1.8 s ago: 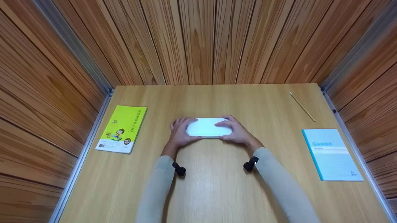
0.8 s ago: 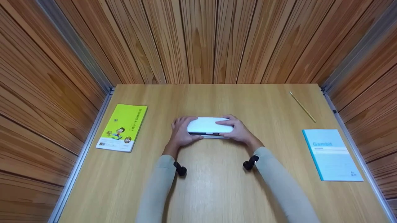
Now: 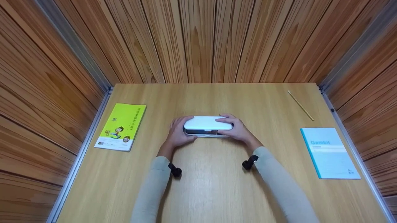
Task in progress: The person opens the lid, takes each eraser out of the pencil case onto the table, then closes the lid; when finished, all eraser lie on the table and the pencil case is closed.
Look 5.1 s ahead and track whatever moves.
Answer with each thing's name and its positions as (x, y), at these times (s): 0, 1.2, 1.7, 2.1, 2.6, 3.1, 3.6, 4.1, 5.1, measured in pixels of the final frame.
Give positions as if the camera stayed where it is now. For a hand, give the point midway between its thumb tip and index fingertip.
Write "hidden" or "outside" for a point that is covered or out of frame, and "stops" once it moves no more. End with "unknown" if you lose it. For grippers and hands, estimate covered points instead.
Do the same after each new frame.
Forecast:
right hand: (220, 126) (222, 115) (222, 111) (223, 110) (231, 112) (240, 116) (234, 119) (229, 122) (225, 124)

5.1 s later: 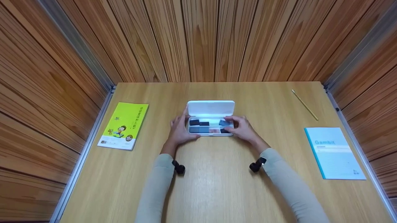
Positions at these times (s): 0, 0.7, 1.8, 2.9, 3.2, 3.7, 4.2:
small blue eraser: (225, 123) (225, 123) (227, 122) (234, 118) (245, 114) (261, 111) (265, 115)
right hand: (227, 124) (223, 123) (227, 123) (234, 118) (245, 114) (260, 111) (265, 114)

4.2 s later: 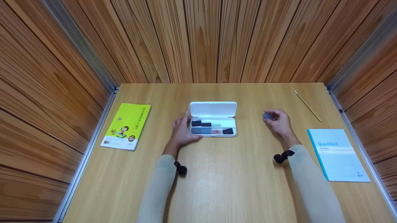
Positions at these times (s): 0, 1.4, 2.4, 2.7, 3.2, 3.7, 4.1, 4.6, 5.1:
right hand: (268, 115) (250, 122) (224, 123) (221, 124) (218, 125) (216, 126) (215, 126) (216, 127) (219, 126)

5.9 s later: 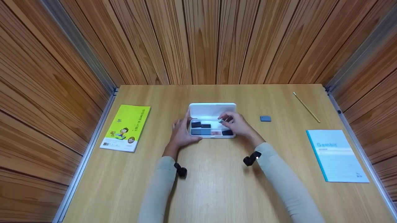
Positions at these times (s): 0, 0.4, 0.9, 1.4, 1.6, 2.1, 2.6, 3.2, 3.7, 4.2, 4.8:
pale green eraser: (221, 121) (230, 119) (244, 118) (260, 118) (267, 117) (275, 117) stops
right hand: (223, 122) (232, 119) (247, 118) (263, 118) (269, 118) (277, 117) (278, 117) (279, 117) (275, 118) (263, 122) (246, 123)

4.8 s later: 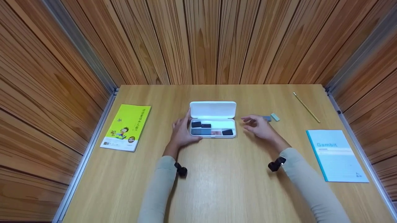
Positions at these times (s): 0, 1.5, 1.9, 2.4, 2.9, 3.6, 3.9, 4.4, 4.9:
right hand: (246, 123) (212, 123) (210, 124) (209, 125) (207, 125) (207, 125) (207, 125) (207, 126) (211, 125)

